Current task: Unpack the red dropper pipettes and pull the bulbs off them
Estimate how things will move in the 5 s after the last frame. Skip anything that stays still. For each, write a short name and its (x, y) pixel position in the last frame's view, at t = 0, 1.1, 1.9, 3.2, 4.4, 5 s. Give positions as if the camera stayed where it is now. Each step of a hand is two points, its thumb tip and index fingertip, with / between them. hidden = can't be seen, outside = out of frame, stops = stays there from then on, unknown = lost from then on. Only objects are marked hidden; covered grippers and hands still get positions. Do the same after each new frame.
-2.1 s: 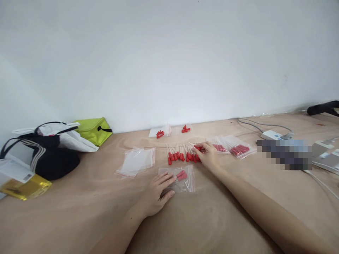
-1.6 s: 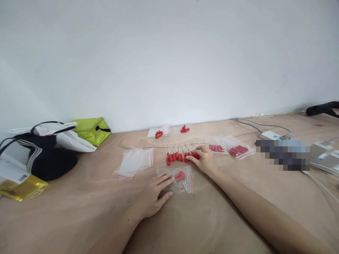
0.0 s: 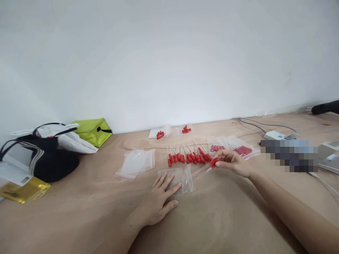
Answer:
clear zip bag: (179, 181) (175, 179) (171, 187) (136, 164) hidden hidden
clear zip bag: (217, 145) (217, 145) (217, 145) (217, 146) (182, 189) (182, 194)
bunch of red dropper pipettes: (211, 164) (214, 155) stops
left hand: (177, 203)/(181, 185) (178, 200)/(180, 180) (160, 178)/(159, 182) (155, 176)/(153, 166) (181, 199)/(184, 184) (186, 181)/(193, 182)
right hand: (216, 165)/(214, 161) (188, 183)/(192, 184) (196, 175)/(195, 176) (218, 146)/(225, 150) (191, 184)/(194, 169) (187, 186)/(192, 169)

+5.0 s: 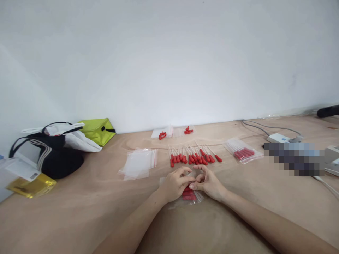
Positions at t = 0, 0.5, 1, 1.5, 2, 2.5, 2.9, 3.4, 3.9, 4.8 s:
clear zip bag: (184, 193) (183, 190) (182, 191) (181, 189) (181, 185) stops
bunch of red dropper pipettes: hidden hidden hidden hidden hidden hidden (185, 186) (185, 188) (187, 186) (203, 174)
left hand: (189, 181)/(195, 182) (186, 178)/(190, 183) (189, 183)/(189, 185) (183, 180)/(187, 180) (174, 194)/(179, 180) (175, 192)/(180, 181) (176, 192)/(179, 182) stops
right hand: (189, 186)/(194, 169) (194, 182)/(191, 184) (196, 188)/(193, 189) (198, 190)/(197, 192) (192, 193)/(186, 182) (194, 195)/(189, 184) (193, 195)/(192, 187) (192, 196)/(192, 187) (192, 195)/(191, 185) (209, 175)/(206, 170)

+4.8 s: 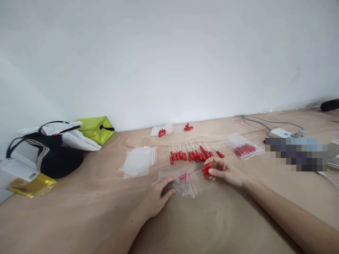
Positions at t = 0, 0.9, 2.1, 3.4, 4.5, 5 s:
clear zip bag: (180, 184) (175, 181) (183, 186) (182, 184) (175, 198) (137, 165)
bunch of red dropper pipettes: (203, 171) (213, 151) (214, 153) hidden hidden hidden
bunch of red dropper pipettes: (182, 178) (182, 178) (191, 184) (208, 150) (204, 151) (204, 151)
left hand: (173, 190)/(177, 180) (171, 192)/(176, 177) (175, 194)/(180, 179) (175, 194)/(180, 180) (169, 186)/(168, 176) (130, 165)/(124, 163)
right hand: (209, 172)/(206, 167) (216, 156)/(212, 151) (194, 188)/(196, 182) (210, 153)/(205, 148) (191, 196)/(181, 187) (237, 142)/(246, 140)

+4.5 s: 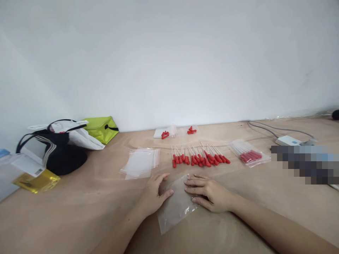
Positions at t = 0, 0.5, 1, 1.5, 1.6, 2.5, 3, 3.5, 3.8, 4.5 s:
clear zip bag: (177, 203) (139, 166) (141, 161) (137, 166) stops
clear zip bag: (248, 152) (244, 151) (249, 149) (180, 198) (179, 198) (179, 194) (181, 195) (181, 196) (180, 197) (181, 190)
left hand: (171, 189)/(170, 179) (132, 166)/(127, 163) (147, 169)/(142, 164) (157, 175)/(155, 169) (159, 178)/(159, 172) (181, 210)/(186, 189) (183, 196)/(191, 190) (193, 194)/(191, 195) (188, 188)/(189, 190) (176, 201)/(178, 181)
right hand: (194, 202)/(183, 192) (242, 148)/(252, 146) (254, 142)/(256, 146) (183, 183)/(183, 182) (187, 181)/(185, 177) (201, 197)/(196, 195) (199, 195)/(195, 199) (199, 194)/(200, 201) (199, 193)/(200, 198) (191, 203)/(189, 186)

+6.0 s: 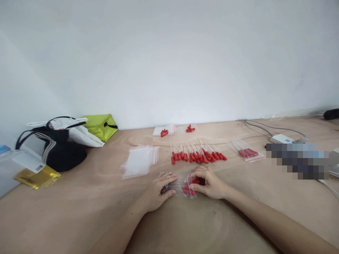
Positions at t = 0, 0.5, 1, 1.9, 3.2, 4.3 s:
bunch of red dropper pipettes: (191, 183) (195, 181) (212, 150) (204, 152) stops
bunch of red dropper pipettes: (186, 190) (186, 190) (186, 190) (186, 190) (191, 183) (233, 145)
right hand: (190, 187)/(188, 181) (196, 189)/(189, 180) (215, 152)/(211, 147) (198, 161)/(197, 162) (193, 189)/(190, 183) (232, 146)/(232, 143)

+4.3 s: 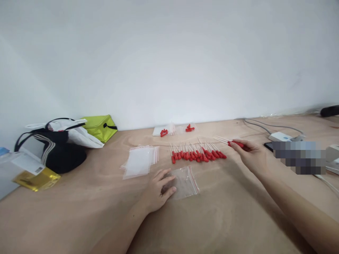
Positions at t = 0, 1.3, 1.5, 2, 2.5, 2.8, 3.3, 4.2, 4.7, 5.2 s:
clear zip bag: (182, 183) (181, 184) (181, 184) (175, 184) (139, 161) stops
clear zip bag: (246, 148) (246, 148) (246, 148) (246, 148) (244, 150) (247, 144) (186, 186) (179, 186) stops
bunch of red dropper pipettes: (233, 143) (214, 152) (217, 152) stops
left hand: (174, 188)/(176, 179) (169, 181)/(171, 172) (173, 188)/(174, 173) (163, 176)/(161, 180) (132, 166)/(120, 162) (134, 164)/(120, 160) (152, 171)/(142, 162) (182, 188)/(185, 180) (189, 181)/(192, 185) (184, 178)/(185, 183)
right hand: (232, 145)/(231, 141) (211, 165)/(207, 157) (194, 202)/(182, 186) (207, 162)/(203, 158) (242, 149)/(250, 152) (247, 142)/(254, 147) (193, 181)/(190, 175) (191, 182)/(194, 165) (190, 184)/(192, 172) (191, 181)/(185, 182)

